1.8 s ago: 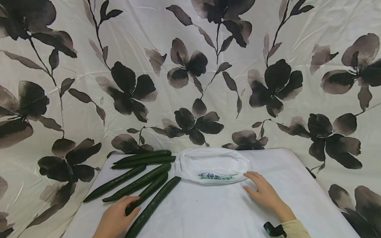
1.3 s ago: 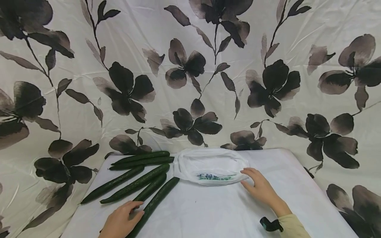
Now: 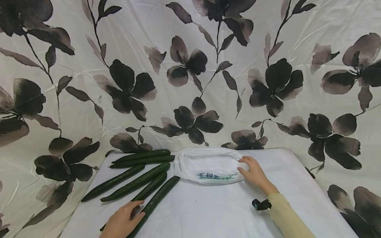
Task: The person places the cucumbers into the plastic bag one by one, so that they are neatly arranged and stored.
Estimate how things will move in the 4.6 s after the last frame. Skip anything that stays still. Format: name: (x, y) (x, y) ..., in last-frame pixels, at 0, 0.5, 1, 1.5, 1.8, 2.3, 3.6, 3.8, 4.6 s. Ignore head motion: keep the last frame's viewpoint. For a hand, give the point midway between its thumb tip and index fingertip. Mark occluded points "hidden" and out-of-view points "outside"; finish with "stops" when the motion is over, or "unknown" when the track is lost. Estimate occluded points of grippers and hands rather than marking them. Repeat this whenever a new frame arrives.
long green cucumber: (150, 206) (150, 206) (150, 206) (150, 206) (150, 206) (150, 207) (146, 206) (147, 204) (157, 183)
left hand: (142, 207) (143, 207) (143, 206) (144, 206) (144, 207) (145, 208) (148, 199) (151, 198) (159, 179)

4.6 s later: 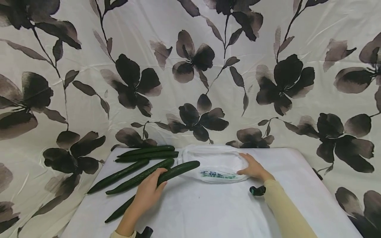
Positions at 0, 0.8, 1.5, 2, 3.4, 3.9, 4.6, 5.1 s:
long green cucumber: (161, 178) (192, 156) (221, 150) (226, 151) (216, 157) stops
left hand: (163, 175) (194, 155) (221, 150) (225, 150) (216, 156) (216, 156) (214, 154) (202, 157)

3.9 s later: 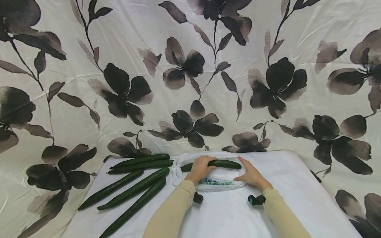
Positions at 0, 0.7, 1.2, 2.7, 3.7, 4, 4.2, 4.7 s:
left hand: (211, 162) (210, 160) (198, 163) (189, 158) (192, 157) (191, 162) (191, 164) (189, 166)

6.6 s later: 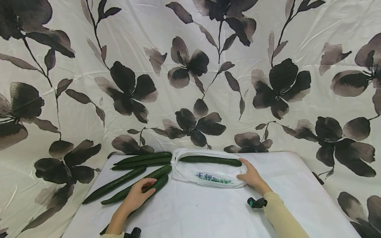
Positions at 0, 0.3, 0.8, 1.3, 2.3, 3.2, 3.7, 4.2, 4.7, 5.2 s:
long green cucumber: (136, 204) (136, 204) (136, 203) (137, 202) (144, 190) (166, 180) (177, 176) (193, 171) (205, 171) (212, 167)
left hand: (152, 183) (148, 186) (150, 189) (151, 188) (157, 181) (178, 175) (187, 172) (201, 169) (212, 170) (219, 167)

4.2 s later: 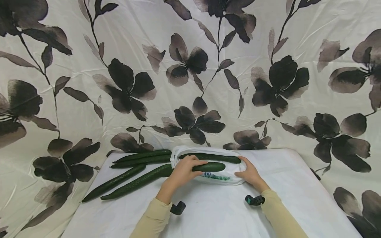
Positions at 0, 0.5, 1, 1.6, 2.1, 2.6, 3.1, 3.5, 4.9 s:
long green cucumber: (192, 169) (204, 168) (211, 165) (211, 165) (210, 163) stops
left hand: (200, 167) (212, 168) (218, 165) (219, 164) (218, 163) (217, 164) (216, 163) (214, 163) (203, 161)

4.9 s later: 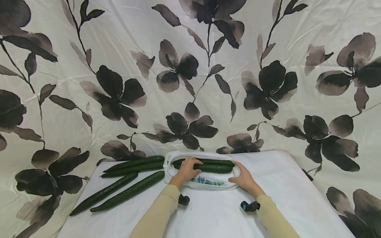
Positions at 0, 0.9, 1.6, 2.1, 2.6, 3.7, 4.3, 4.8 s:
left hand: (197, 166) (187, 165) (166, 170) (150, 173) (143, 177) (142, 183) stops

